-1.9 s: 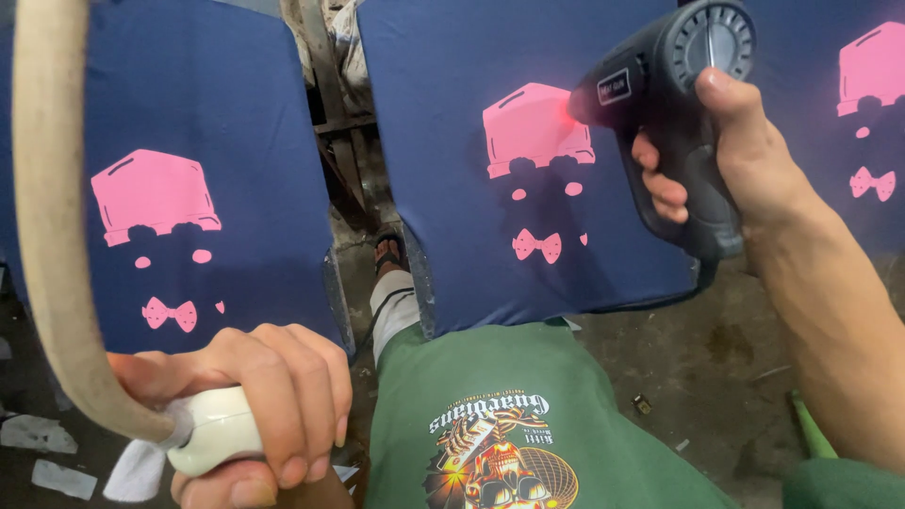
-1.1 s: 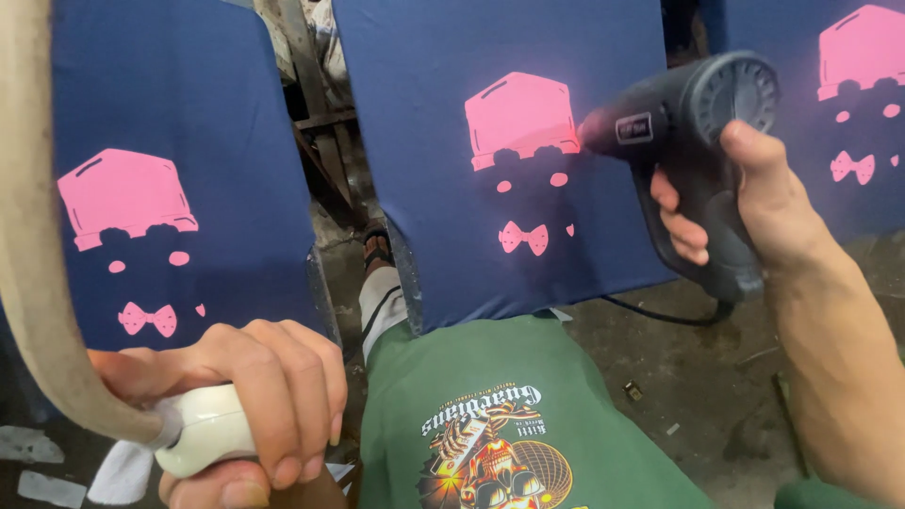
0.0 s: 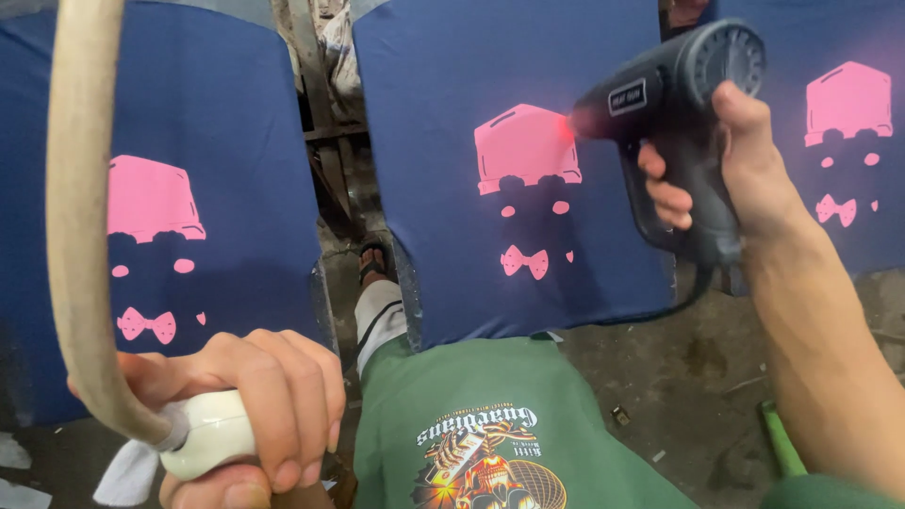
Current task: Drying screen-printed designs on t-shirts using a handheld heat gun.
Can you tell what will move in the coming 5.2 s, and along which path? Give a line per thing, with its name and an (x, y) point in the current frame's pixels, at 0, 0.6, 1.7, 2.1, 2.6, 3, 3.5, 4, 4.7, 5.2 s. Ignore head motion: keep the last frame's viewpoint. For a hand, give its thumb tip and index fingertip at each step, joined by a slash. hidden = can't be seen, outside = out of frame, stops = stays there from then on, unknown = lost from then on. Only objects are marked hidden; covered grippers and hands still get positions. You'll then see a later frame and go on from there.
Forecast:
black heat gun: (676, 113) (676, 134) (697, 197) (594, 255) (810, 499) (648, 335) outside outside outside outside
white extension socket with thick beige cord: (215, 431) (201, 431) (169, 443) (163, 492) outside outside outside outside outside outside
left hand: (262, 484)/(113, 364) (253, 481)/(101, 366) (223, 488)/(55, 382) outside/(48, 438) outside outside outside outside outside outside
right hand: (719, 83)/(639, 132) (710, 107)/(632, 143) (736, 185)/(663, 222) (634, 251)/(587, 296) outside outside outside outside outside/(15, 502) outside/(11, 465)

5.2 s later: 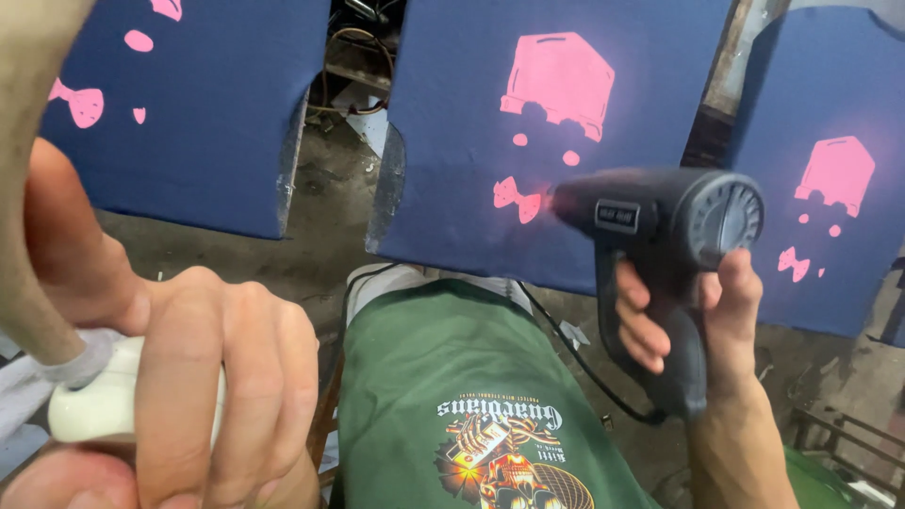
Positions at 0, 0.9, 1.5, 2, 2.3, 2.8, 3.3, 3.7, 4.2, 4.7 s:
black heat gun: (662, 243) (615, 242) (619, 251) (652, 277) (645, 269) (641, 141) (641, 185) (709, 183) (684, 249) (694, 274)
white extension socket with thick beige cord: (134, 399) (49, 379) (44, 363) (106, 328) (133, 309) (72, 353) (97, 314) (138, 283) (154, 286) (180, 296)
left hand: (123, 490)/(67, 207) (87, 458)/(32, 146) (46, 451)/outside (80, 426)/outside (105, 399)/(27, 69) (30, 441)/outside (61, 392)/outside (79, 371)/(7, 33) (101, 371)/(63, 53) (118, 378)/(109, 85)
right hand: (736, 259)/(648, 288) (682, 248)/(634, 271) (690, 254)/(600, 216) (728, 283)/(654, 205) (720, 276)/(634, 209) (717, 139)/(610, 179) (724, 172)/(627, 219) (783, 191)/(673, 220) (770, 249)/(657, 264) (765, 282)/(663, 292)

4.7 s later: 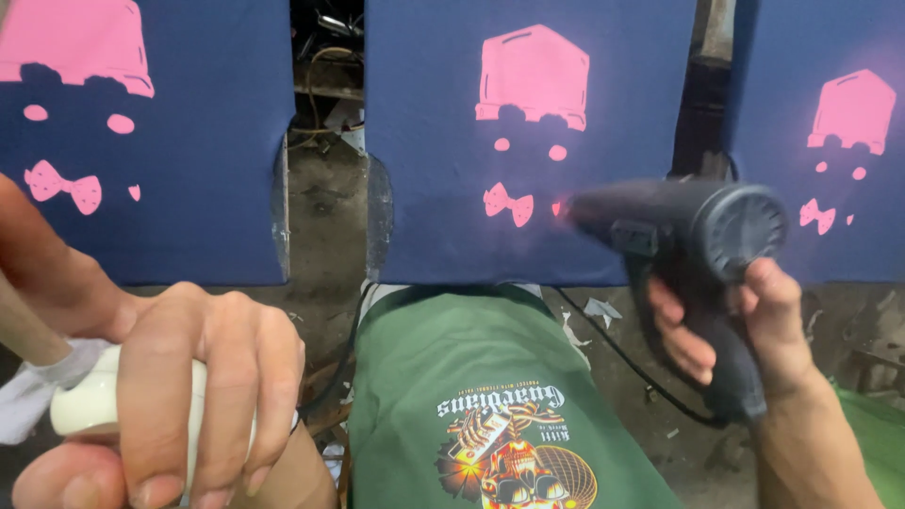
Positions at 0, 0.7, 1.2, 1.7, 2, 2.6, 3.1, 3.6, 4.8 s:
black heat gun: (686, 257) (693, 160) (608, 83) (630, 69) (615, 86) (597, 71) (628, 77) (647, 68) (693, 74)
white extension socket with thick beige cord: (139, 403) (1, 476) (69, 485) (88, 461) (84, 470) (90, 441) (90, 433) (103, 422) (114, 401)
left hand: (101, 484)/(13, 235) outside outside outside outside outside outside (17, 506)/outside (24, 471)/outside
right hand: (758, 261)/(660, 277) (796, 144)/(663, 225) (667, 16)/(608, 158) (673, 14)/(625, 150) (663, 30)/(589, 133) (631, 34)/(618, 160) (665, 34)/(629, 154) (691, 22)/(582, 93) (742, 44)/(677, 159)

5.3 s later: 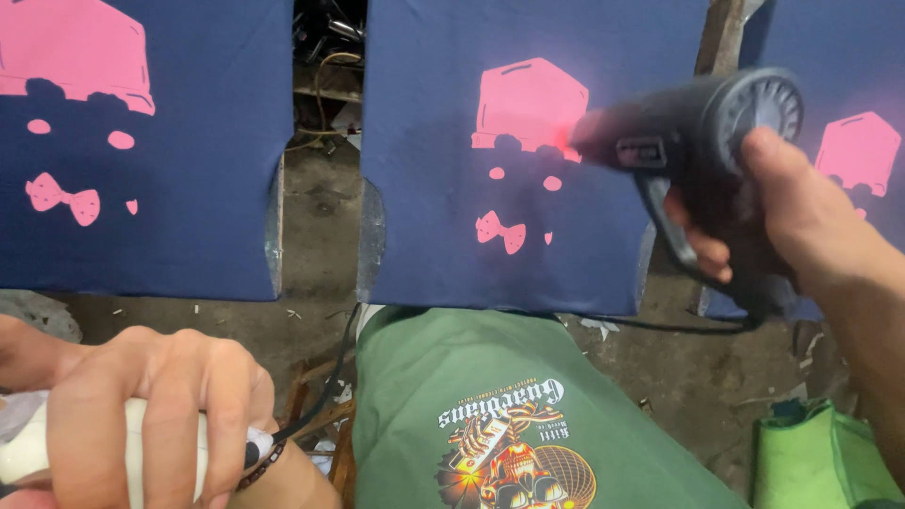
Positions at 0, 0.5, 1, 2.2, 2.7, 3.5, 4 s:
black heat gun: (696, 158) (716, 188) (726, 152) (589, 79) (632, 74) (745, 75) (589, 57)
white extension socket with thick beige cord: (102, 445) (109, 431) (109, 434) outside (77, 508) (117, 443) outside
left hand: (20, 508)/outside (26, 492)/(0, 371) (25, 506)/outside outside outside outside outside
right hand: (746, 130)/(678, 229) (779, 151)/(666, 218) (792, 112)/(686, 188) (624, 18)/(585, 145) (672, 13)/(633, 154) (811, 18)/(703, 140) outside/(569, 98)

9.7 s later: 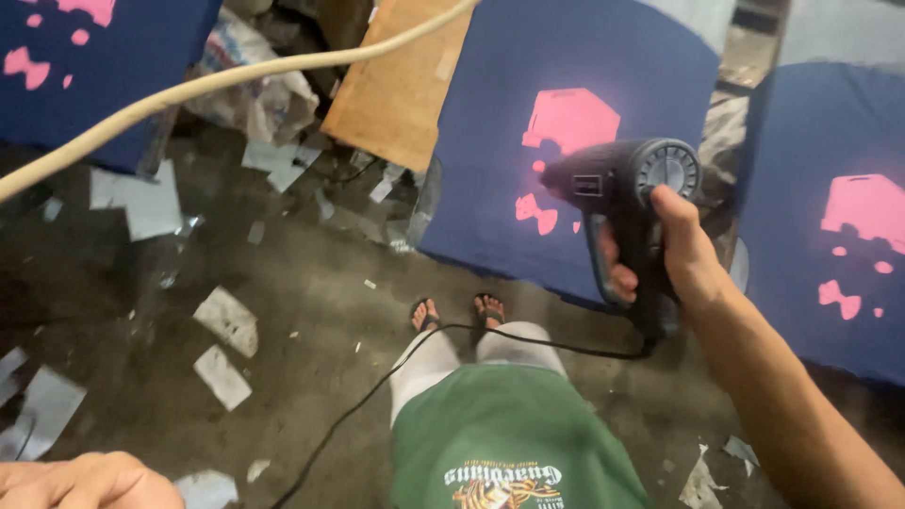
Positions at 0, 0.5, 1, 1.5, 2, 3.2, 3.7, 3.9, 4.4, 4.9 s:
black heat gun: (629, 201) (584, 215) (592, 210) (614, 174) (589, 218) (615, 238) (636, 225) (607, 226) (593, 205) (614, 137)
white extension socket with thick beige cord: hidden hidden (112, 352) (99, 256) (81, 165) (122, 120) (116, 109) (122, 100) (112, 97) (113, 82)
right hand: (655, 191)/(607, 258) (607, 192)/(578, 270) (613, 177)/(592, 262) (625, 164)/(596, 231) (612, 200)/(580, 259) (640, 225)/(593, 285) (654, 220)/(608, 273) (635, 214)/(590, 270) (610, 191)/(579, 262) (630, 122)/(590, 184)

